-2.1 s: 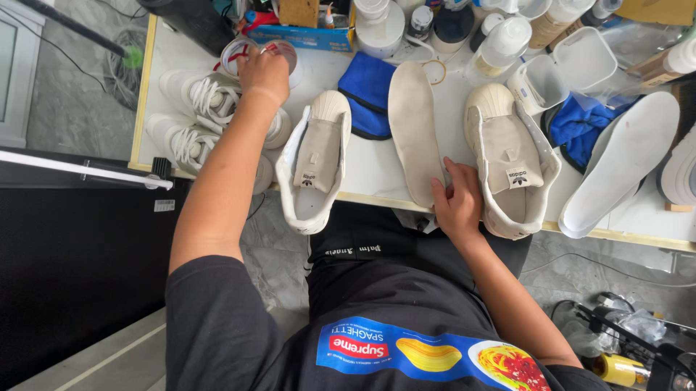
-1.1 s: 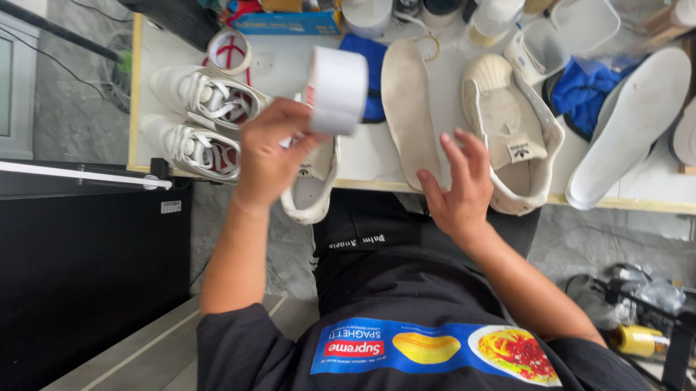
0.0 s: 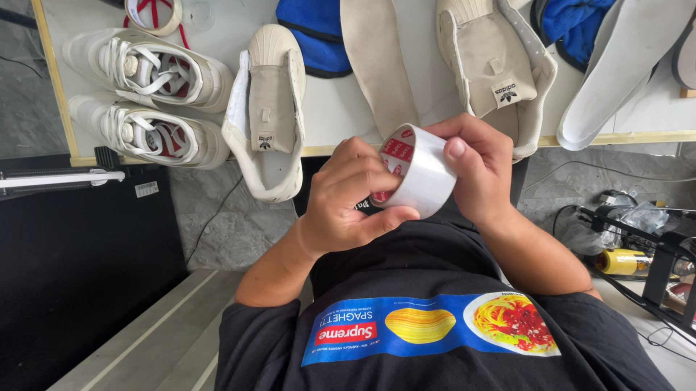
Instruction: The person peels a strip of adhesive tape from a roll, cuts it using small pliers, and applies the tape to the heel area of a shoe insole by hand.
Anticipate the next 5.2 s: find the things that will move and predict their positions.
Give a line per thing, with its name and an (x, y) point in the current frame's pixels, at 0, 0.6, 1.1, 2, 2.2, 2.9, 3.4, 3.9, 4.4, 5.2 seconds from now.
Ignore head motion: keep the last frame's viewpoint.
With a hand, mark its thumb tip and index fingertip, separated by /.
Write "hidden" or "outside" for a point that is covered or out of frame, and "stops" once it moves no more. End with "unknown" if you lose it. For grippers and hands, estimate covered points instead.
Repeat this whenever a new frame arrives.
white tape roll with red-printed core: (414, 172) (404, 175) (383, 162) (400, 172) (400, 173) (396, 180) (391, 185) (392, 185) (380, 177) (393, 167)
left hand: (419, 221)/(398, 188) (404, 227)/(394, 171) (395, 190)/(382, 148) (407, 219)/(393, 168) (401, 217)/(394, 169) (415, 230)/(398, 199) (413, 227)/(401, 200) (411, 232)/(403, 198) (414, 216)/(405, 188) (387, 197)/(386, 158)
right hand: (451, 144)/(429, 138) (418, 127)/(377, 156) (431, 145)/(406, 129) (439, 133)/(393, 144) (437, 131)/(392, 146) (431, 199)/(439, 167) (408, 225)/(414, 204) (412, 215)/(422, 198) (418, 182)/(425, 177) (416, 202)/(413, 146)

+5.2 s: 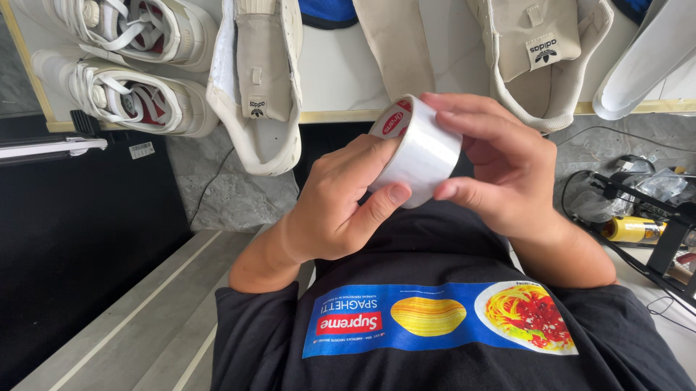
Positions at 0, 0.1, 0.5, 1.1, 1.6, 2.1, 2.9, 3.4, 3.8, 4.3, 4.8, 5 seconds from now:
white tape roll with red-printed core: (415, 151) (414, 154) (418, 158) (429, 134) (434, 135) (421, 137) (418, 140) (418, 141) (405, 129) (415, 68) (442, 103) (432, 130)
left hand: (406, 189)/(407, 140) (405, 193)/(407, 141) (404, 210)/(418, 157) (426, 167)/(420, 114) (432, 186)/(435, 140) (435, 189)/(432, 160) (442, 194)/(417, 152) (421, 201)/(422, 145) (425, 189)/(420, 145) (423, 136)/(404, 60) (454, 172)/(448, 124) (450, 197)/(441, 168)
right hand: (440, 194)/(440, 125) (448, 184)/(441, 126) (472, 154)/(445, 127) (470, 156)/(440, 87) (483, 131)/(433, 105) (452, 181)/(472, 128) (437, 177)/(457, 152) (431, 183)/(456, 163) (437, 167)/(465, 151) (433, 134)/(453, 122) (480, 153)/(500, 143) (474, 178)/(494, 166)

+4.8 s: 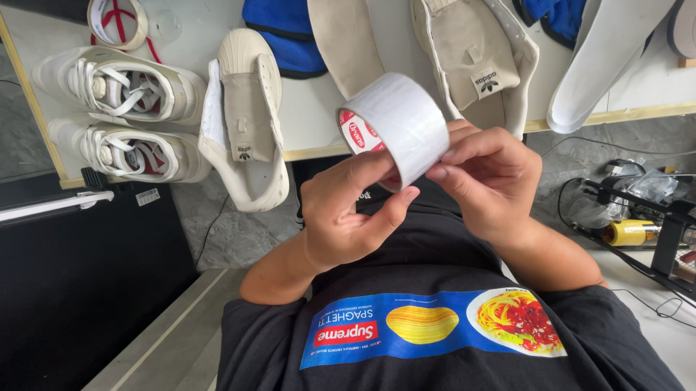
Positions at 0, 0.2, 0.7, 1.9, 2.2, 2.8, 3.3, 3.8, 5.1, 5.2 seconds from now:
white tape roll with red-printed core: (394, 129) (386, 154) (382, 170) (403, 153) (398, 156) (388, 170) (396, 185) (394, 193) (414, 164) (414, 164)
left hand: (411, 188)/(396, 148) (409, 211)/(394, 186) (409, 224)/(398, 202) (403, 203)/(391, 167) (400, 207)/(386, 172) (397, 218)/(384, 179) (381, 219)/(380, 180) (360, 197)/(375, 178) (403, 210)/(388, 141) (403, 212)/(387, 139)
right hand: (436, 169)/(451, 159) (434, 192)/(448, 179) (425, 203)/(432, 183) (459, 152)/(457, 138) (454, 161)/(451, 146) (396, 225)/(409, 201) (404, 235)/(425, 198) (410, 208)/(429, 198) (424, 136)/(436, 145) (426, 135)/(436, 144)

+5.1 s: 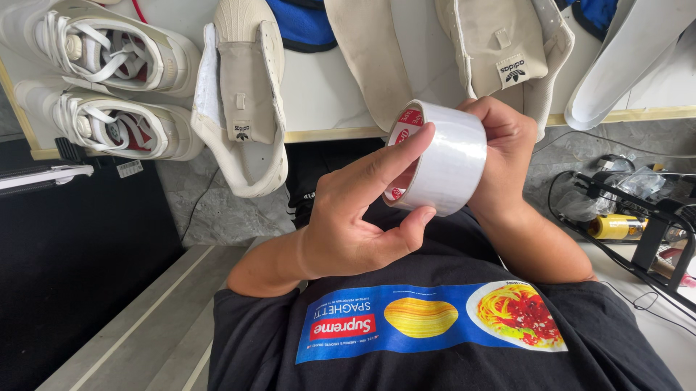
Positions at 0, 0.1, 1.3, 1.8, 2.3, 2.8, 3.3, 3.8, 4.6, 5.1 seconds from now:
white tape roll with red-printed core: (436, 157) (436, 158) (423, 159) (397, 170) (389, 176) (396, 169) (392, 160) (391, 163) (406, 153) (392, 148)
left hand: (425, 209)/(421, 134) (425, 212)/(421, 132) (431, 209)/(436, 198) (452, 226)/(397, 232) (448, 234)/(388, 248) (432, 222)/(372, 241) (419, 214)/(366, 238) (415, 229)/(370, 234) (422, 208)/(407, 182) (416, 203)/(406, 186)
right hand: (444, 126)/(456, 136) (446, 125)/(456, 135) (418, 140)/(428, 136) (447, 196)/(466, 182) (432, 211)/(454, 184) (444, 201)/(462, 178) (442, 190)/(458, 179) (423, 200)/(446, 181) (459, 191)/(475, 171) (442, 178)/(454, 173)

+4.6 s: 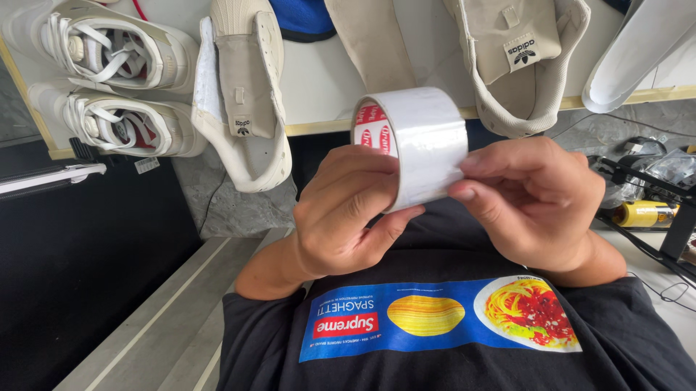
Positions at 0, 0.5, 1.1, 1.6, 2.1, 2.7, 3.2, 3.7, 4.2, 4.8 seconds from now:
white tape roll with red-printed core: (410, 148) (394, 143) (386, 142) (388, 150) (380, 131) (389, 128) (390, 111) (388, 121) (395, 127) (393, 130)
left hand: (427, 204)/(409, 179) (420, 199)/(408, 182) (421, 198)/(397, 170) (428, 218)/(391, 162) (406, 187)/(377, 133) (388, 154)/(373, 95) (398, 165)/(383, 96) (406, 180)/(390, 137) (410, 175)/(385, 120) (405, 181)/(382, 136)
right hand: (467, 186)/(483, 165) (447, 173)/(458, 168) (433, 179)/(439, 176) (430, 187)/(441, 181) (429, 169)/(435, 164) (401, 170)/(412, 166) (417, 156)/(430, 147) (430, 139)/(451, 127) (429, 136)/(448, 107) (437, 117)/(440, 97)

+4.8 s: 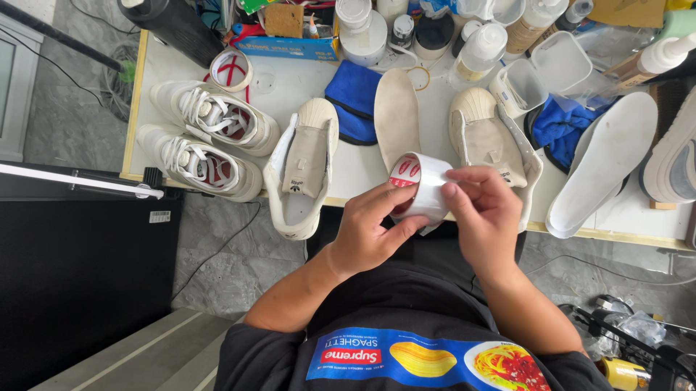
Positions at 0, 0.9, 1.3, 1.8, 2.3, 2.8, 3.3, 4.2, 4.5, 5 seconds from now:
white tape roll with red-printed core: (421, 188) (420, 174) (417, 179) (415, 188) (407, 187) (401, 191) (396, 190) (400, 191) (397, 192) (399, 198)
left hand: (426, 221)/(417, 185) (415, 206)/(408, 170) (414, 207)/(404, 176) (416, 210)/(411, 180) (421, 220)/(416, 195) (420, 227)/(403, 226) (418, 226)/(399, 232) (409, 217)/(385, 220) (410, 221)/(386, 227) (402, 221)/(376, 224)
right hand: (449, 187)/(452, 175) (440, 199)/(446, 179) (420, 214)/(441, 175) (431, 205)/(443, 181) (438, 210)/(443, 198) (434, 211)/(442, 205) (428, 210)/(437, 209) (429, 208)/(436, 204) (431, 208)/(436, 206) (428, 218)/(435, 210)

